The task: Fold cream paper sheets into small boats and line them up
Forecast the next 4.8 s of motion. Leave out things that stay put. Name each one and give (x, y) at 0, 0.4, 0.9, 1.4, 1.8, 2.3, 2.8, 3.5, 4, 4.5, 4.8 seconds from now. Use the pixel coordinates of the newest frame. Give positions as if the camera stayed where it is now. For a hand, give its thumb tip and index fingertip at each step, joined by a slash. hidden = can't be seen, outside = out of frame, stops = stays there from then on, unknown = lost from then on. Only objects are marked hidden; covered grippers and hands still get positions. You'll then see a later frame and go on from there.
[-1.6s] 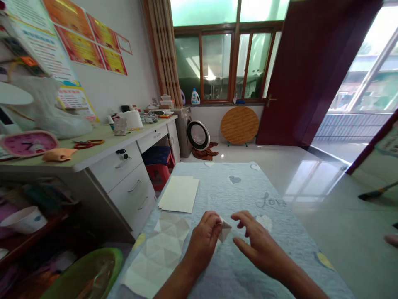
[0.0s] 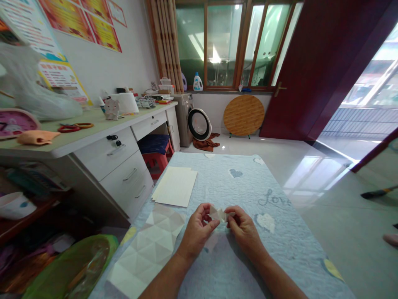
left hand: (220, 221)/(215, 211) (217, 218)/(212, 217) (218, 218)/(214, 219) (219, 216)/(218, 226) (209, 206)/(214, 218) (213, 210)/(214, 214) (222, 219)/(219, 219) (217, 212)/(219, 223) (221, 215)/(221, 223) (217, 213)/(220, 225) (210, 209)/(220, 223)
right hand: (228, 218)/(225, 214) (227, 223)/(223, 214) (223, 220)/(226, 225) (220, 223)/(222, 234) (226, 219)/(228, 227) (227, 216)/(231, 222) (220, 219)/(226, 227) (235, 206)/(238, 222) (223, 217)/(228, 223) (229, 211)/(232, 221) (233, 208)/(232, 219)

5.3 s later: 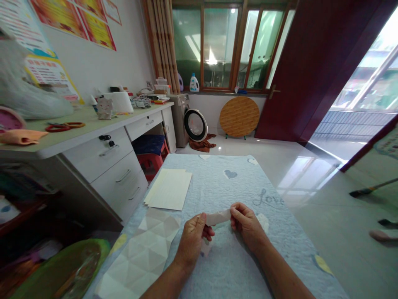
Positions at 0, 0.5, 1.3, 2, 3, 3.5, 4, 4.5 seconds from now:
small folded paper boat: (218, 218) (215, 214) (211, 210) (218, 225) (217, 232) (217, 230) (218, 226) (218, 227)
left hand: (208, 212)/(213, 223) (202, 207)/(207, 211) (212, 212)/(207, 201) (216, 225)/(217, 207) (221, 218)/(220, 216) (217, 219)/(218, 214) (214, 222)/(215, 208) (214, 222)/(216, 208)
right hand: (230, 207)/(232, 213) (231, 206)/(229, 217) (218, 223)/(223, 227) (219, 222)/(224, 225) (218, 221)/(223, 228) (218, 221)/(223, 227) (217, 222)/(218, 225) (215, 220)/(216, 225)

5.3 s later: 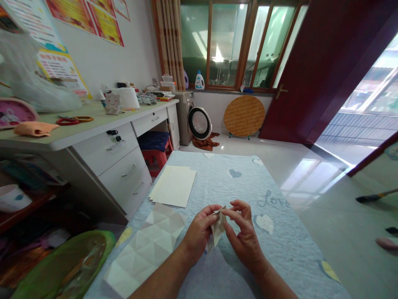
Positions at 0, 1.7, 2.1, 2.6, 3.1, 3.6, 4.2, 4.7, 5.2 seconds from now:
small folded paper boat: (218, 225) (220, 229) (221, 228) (219, 223) (216, 222) (219, 211) (252, 178) (261, 166) (260, 163)
left hand: (220, 216)/(221, 209) (224, 223)/(223, 211) (223, 219)/(222, 210) (221, 216)/(220, 209) (219, 212)/(220, 210) (207, 204)/(215, 204) (230, 233)/(230, 218) (227, 243)/(233, 225) (229, 245)/(237, 229)
right hand: (228, 223)/(220, 213) (222, 224)/(225, 220) (222, 225)/(225, 219) (222, 222)/(225, 218) (227, 230)/(219, 221) (228, 220)/(224, 223) (256, 188)/(253, 187) (258, 171)/(261, 171) (256, 169)/(259, 168)

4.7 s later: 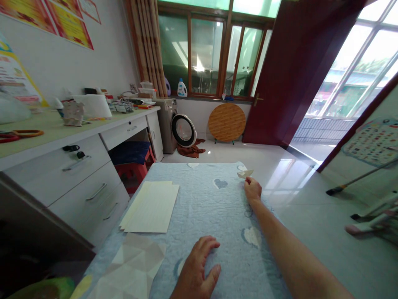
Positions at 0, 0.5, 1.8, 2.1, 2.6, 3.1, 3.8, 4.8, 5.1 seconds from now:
small folded paper boat: (245, 174) (244, 170) (240, 166) (240, 165) (240, 166) (241, 166) (241, 175) stops
creased paper sheet with triangle pattern: (129, 272) (129, 272) (129, 272) (129, 272) (129, 272) (129, 272) (129, 272) (143, 285) (167, 271)
left hand: (215, 270)/(220, 246) (217, 272)/(224, 250) (215, 271)/(223, 254) (214, 270)/(223, 254) (214, 270)/(224, 254) (216, 269)/(223, 253) (223, 279)/(232, 268) (135, 265)/(142, 237) (153, 256)/(155, 227)
right hand: (243, 178)/(245, 178) (241, 177)/(244, 175) (239, 173)/(242, 171) (240, 173)/(242, 171) (243, 177)/(242, 170) (243, 176)/(246, 167) (214, 223)/(209, 211) (184, 285)/(165, 261) (205, 273)/(182, 250)

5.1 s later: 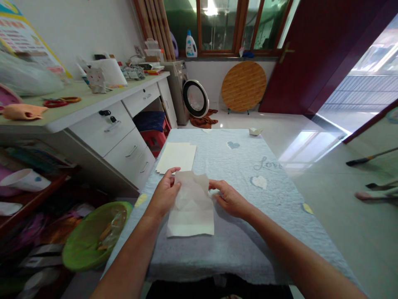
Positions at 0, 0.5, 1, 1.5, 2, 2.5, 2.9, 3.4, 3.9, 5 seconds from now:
creased paper sheet with triangle pattern: (191, 204) (209, 191) (214, 185) (214, 186) (212, 182) (211, 185) (213, 183) (211, 180) stops
left hand: (183, 183)/(181, 169) (201, 176)/(195, 162) (207, 180)/(207, 173) (205, 179)/(205, 175) (202, 177)/(202, 171) (203, 177)/(205, 174) (201, 175)/(203, 173) stops
right hand: (220, 198)/(202, 183) (218, 196)/(213, 182) (224, 189)/(219, 181) (223, 191)/(222, 175) (228, 187)/(221, 182) (229, 189)/(222, 186) (229, 188)/(222, 185) (228, 184)/(222, 184) (228, 185)/(222, 185) (229, 187)/(224, 187)

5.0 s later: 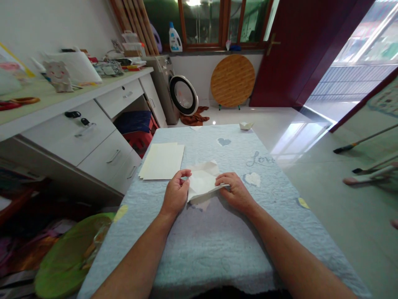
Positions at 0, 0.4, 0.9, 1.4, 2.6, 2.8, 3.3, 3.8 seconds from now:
left hand: (191, 180)/(191, 173) (190, 186)/(196, 174) (200, 195)/(205, 187) (199, 188)/(202, 180) (202, 193)/(202, 194) (199, 188)/(200, 190) (197, 184)/(196, 175) (196, 182)/(196, 175)
right hand: (221, 188)/(216, 189) (227, 187)/(218, 184) (225, 183)/(220, 183) (224, 184)/(219, 182) (227, 189)/(225, 186) (225, 187)/(218, 181) (221, 182)/(222, 183) (221, 181)/(220, 181)

